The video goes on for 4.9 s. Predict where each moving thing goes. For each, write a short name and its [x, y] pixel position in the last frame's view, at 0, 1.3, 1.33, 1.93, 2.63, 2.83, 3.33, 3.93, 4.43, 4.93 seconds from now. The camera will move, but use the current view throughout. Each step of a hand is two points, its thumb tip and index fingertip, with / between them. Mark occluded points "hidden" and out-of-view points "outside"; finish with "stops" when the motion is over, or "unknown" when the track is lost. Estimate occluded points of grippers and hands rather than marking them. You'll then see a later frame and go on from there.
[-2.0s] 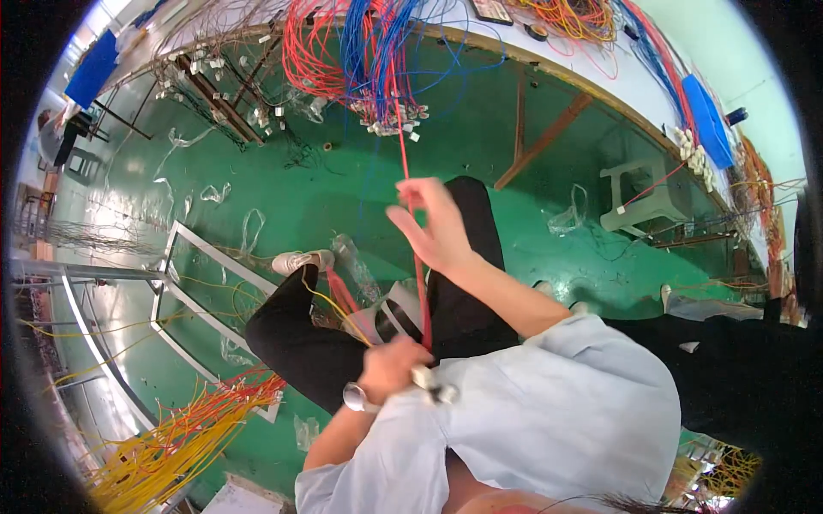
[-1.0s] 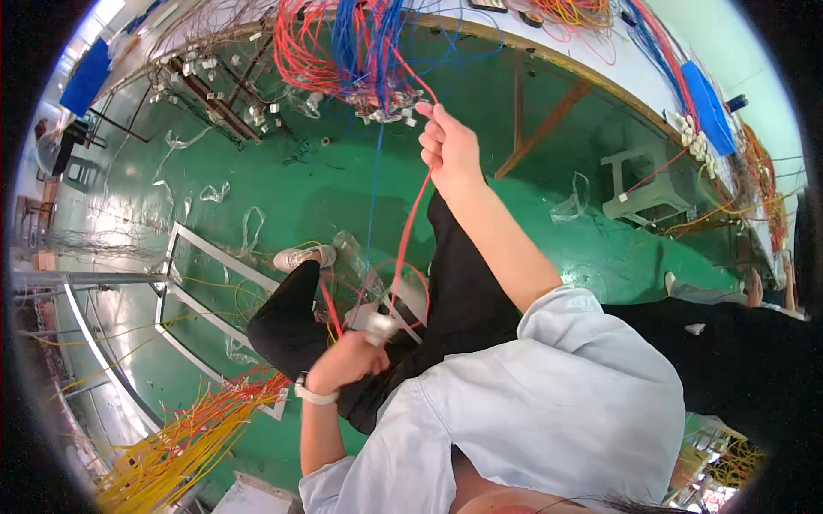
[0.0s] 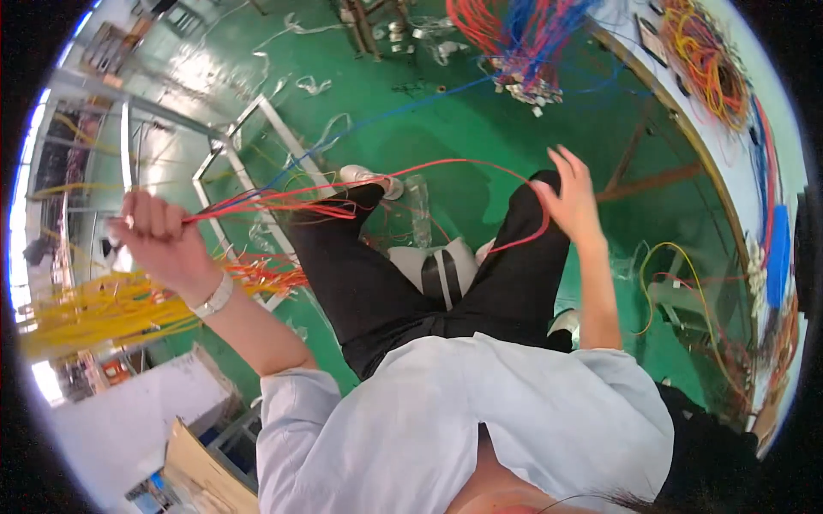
multicolored wire harness with white connectors: [264, 200] [301, 381] [301, 382] [296, 360] [364, 221] [440, 250] [350, 178] [370, 208] [426, 278] [332, 347]
left hand: [113, 221]/[135, 220] [171, 452]/[188, 456] [170, 457]/[186, 460] [197, 426]/[206, 428] [335, 185]/[341, 202] [467, 245]/[465, 260] [287, 137]/[309, 116] [347, 171]/[362, 150] [383, 249]/[393, 257] [207, 369]/[213, 366]
right hand: [537, 192]/[552, 160] [427, 201]/[431, 209] [425, 203]/[433, 206] [402, 132]/[404, 143] [496, 207]/[506, 185] [380, 139]/[364, 145] [456, 218]/[457, 225] [394, 129]/[397, 128] [408, 167]/[419, 152] [435, 192]/[442, 196]

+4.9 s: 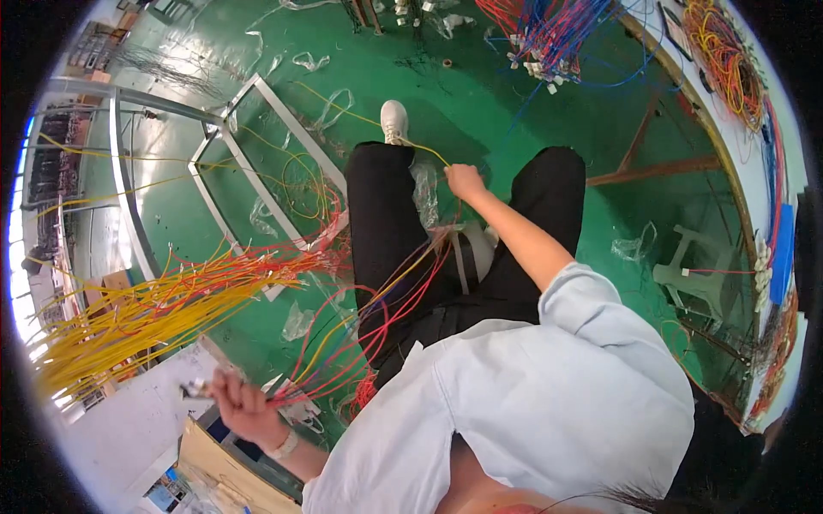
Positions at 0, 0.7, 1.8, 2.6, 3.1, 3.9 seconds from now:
multicolored wire harness with white connectors: [347, 341] [357, 199] [437, 216] [449, 249] [439, 232] [409, 234]
black tape roll: [706, 82] [706, 82] [706, 82] [706, 82] [639, 93] [397, 178]
left hand: [220, 376]/[227, 373] [267, 172]/[277, 174] [451, 187]/[464, 197] [430, 201]/[433, 218] [421, 205]/[419, 220] [402, 196]/[415, 210]
right hand: [446, 171]/[453, 175] [559, 202]/[574, 191] [457, 198]/[449, 196] [460, 158]/[448, 182] [700, 76]/[702, 79] [417, 165]/[384, 162]

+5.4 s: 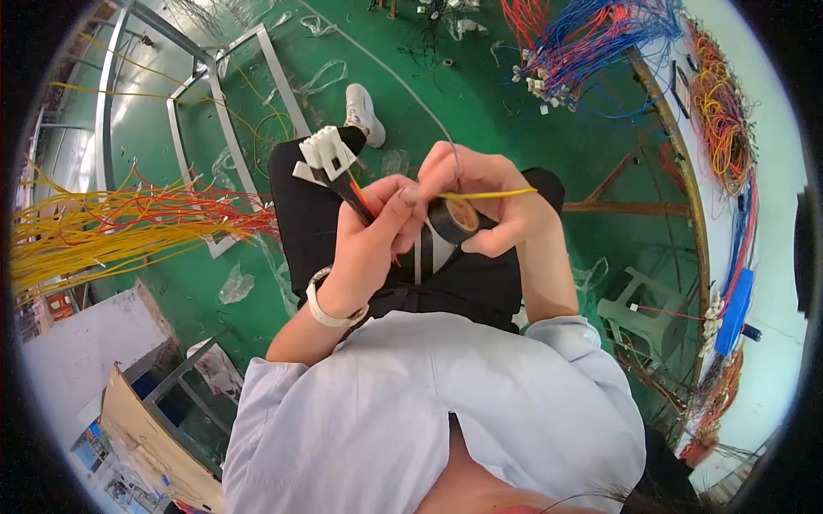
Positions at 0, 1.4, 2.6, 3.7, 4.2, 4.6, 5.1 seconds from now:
multicolored wire harness with white connectors: [366, 208] [378, 207] [372, 208] [413, 214] [418, 157] [355, 168] [393, 173]
black tape roll: [453, 218] [416, 173] [702, 162] stops
left hand: [410, 187]/[419, 211] [406, 186]/[414, 209] [367, 179]/[394, 198] [408, 195]/[411, 208] [401, 104]/[408, 120] [309, 115]/[317, 122] [360, 120]/[369, 125]
right hand: [476, 253]/[425, 195] [414, 176]/[395, 143] [432, 171]/[422, 142] [412, 13]/[354, 41] [478, 184]/[464, 216] [549, 164]/[535, 173] [487, 198]/[499, 225]

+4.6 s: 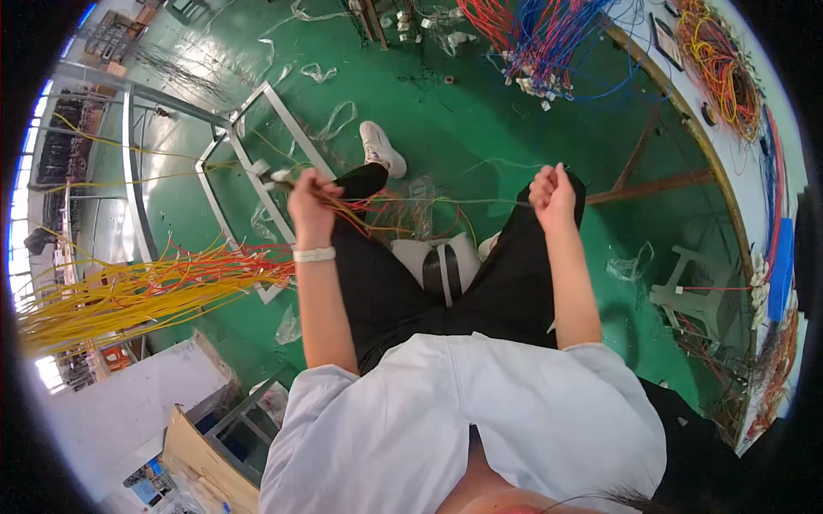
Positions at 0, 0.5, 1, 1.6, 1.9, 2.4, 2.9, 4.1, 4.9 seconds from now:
multicolored wire harness with white connectors: [366, 208] [399, 207] [407, 196] [333, 197] [338, 195] [428, 181] [458, 186] [408, 55] [429, 90]
left hand: [316, 169]/[323, 174] [361, 163]/[369, 167] [384, 153]/[394, 166] [240, 182]/[247, 189] [228, 168]/[236, 165] [441, 154]/[449, 184] [471, 188]/[464, 218] unknown
right hand: [556, 162]/[543, 174] [494, 212]/[512, 236] [461, 186]/[461, 165] [621, 190]/[613, 200] [584, 172]/[602, 170] [454, 227]/[447, 220] [441, 249]/[446, 241] [424, 149]/[435, 96] [543, 133]/[550, 157]

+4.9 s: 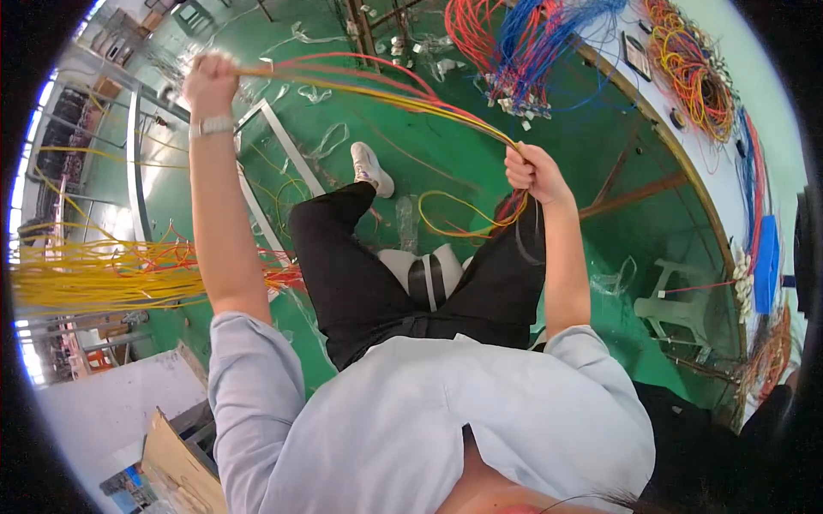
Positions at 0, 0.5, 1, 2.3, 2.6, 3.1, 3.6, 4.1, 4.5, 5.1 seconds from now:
multicolored wire harness with white connectors: [418, 103] [451, 148] [353, 153] [430, 152] [372, 171] [430, 166] [395, 171] [333, 168] [388, 151] [385, 176]
left hand: [196, 58]/[197, 65] [391, 147]/[421, 146] [281, 130]/[280, 144] [377, 148]/[390, 154] [277, 152]/[283, 162] [392, 153]/[404, 153] [344, 143]/[348, 151] [282, 146]/[294, 150] [327, 150]/[342, 147] [347, 151]/[362, 151]
right hand: [519, 143]/[526, 165] [417, 170]/[418, 167] [430, 214]/[438, 203] [427, 152]/[422, 160] [562, 168]/[568, 168] [408, 162]/[403, 160] [452, 145]/[449, 138] [397, 209]/[401, 228] [374, 204]/[366, 185] [439, 344]/[429, 333]

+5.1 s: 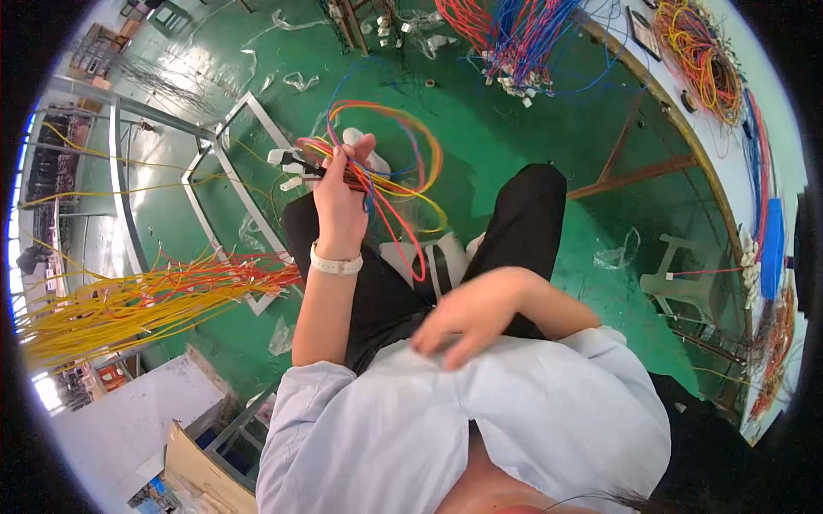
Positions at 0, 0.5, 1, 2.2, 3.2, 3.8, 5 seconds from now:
multicolored wire harness with white connectors: [379, 173] [395, 171] [420, 188] [423, 205] [419, 186] [413, 197] [400, 154]
left hand: [337, 149]/[352, 149] [347, 153]/[362, 154] [384, 155]/[401, 161] [396, 168]/[408, 178] [387, 181]/[402, 176] [392, 169]/[400, 169] [368, 127]/[376, 114]
right hand: [449, 351]/[437, 338] [404, 202]/[392, 161] [416, 188]/[408, 209] [413, 194]/[406, 211] [414, 215]/[399, 187] [426, 179]/[420, 170] [415, 195]/[424, 159]

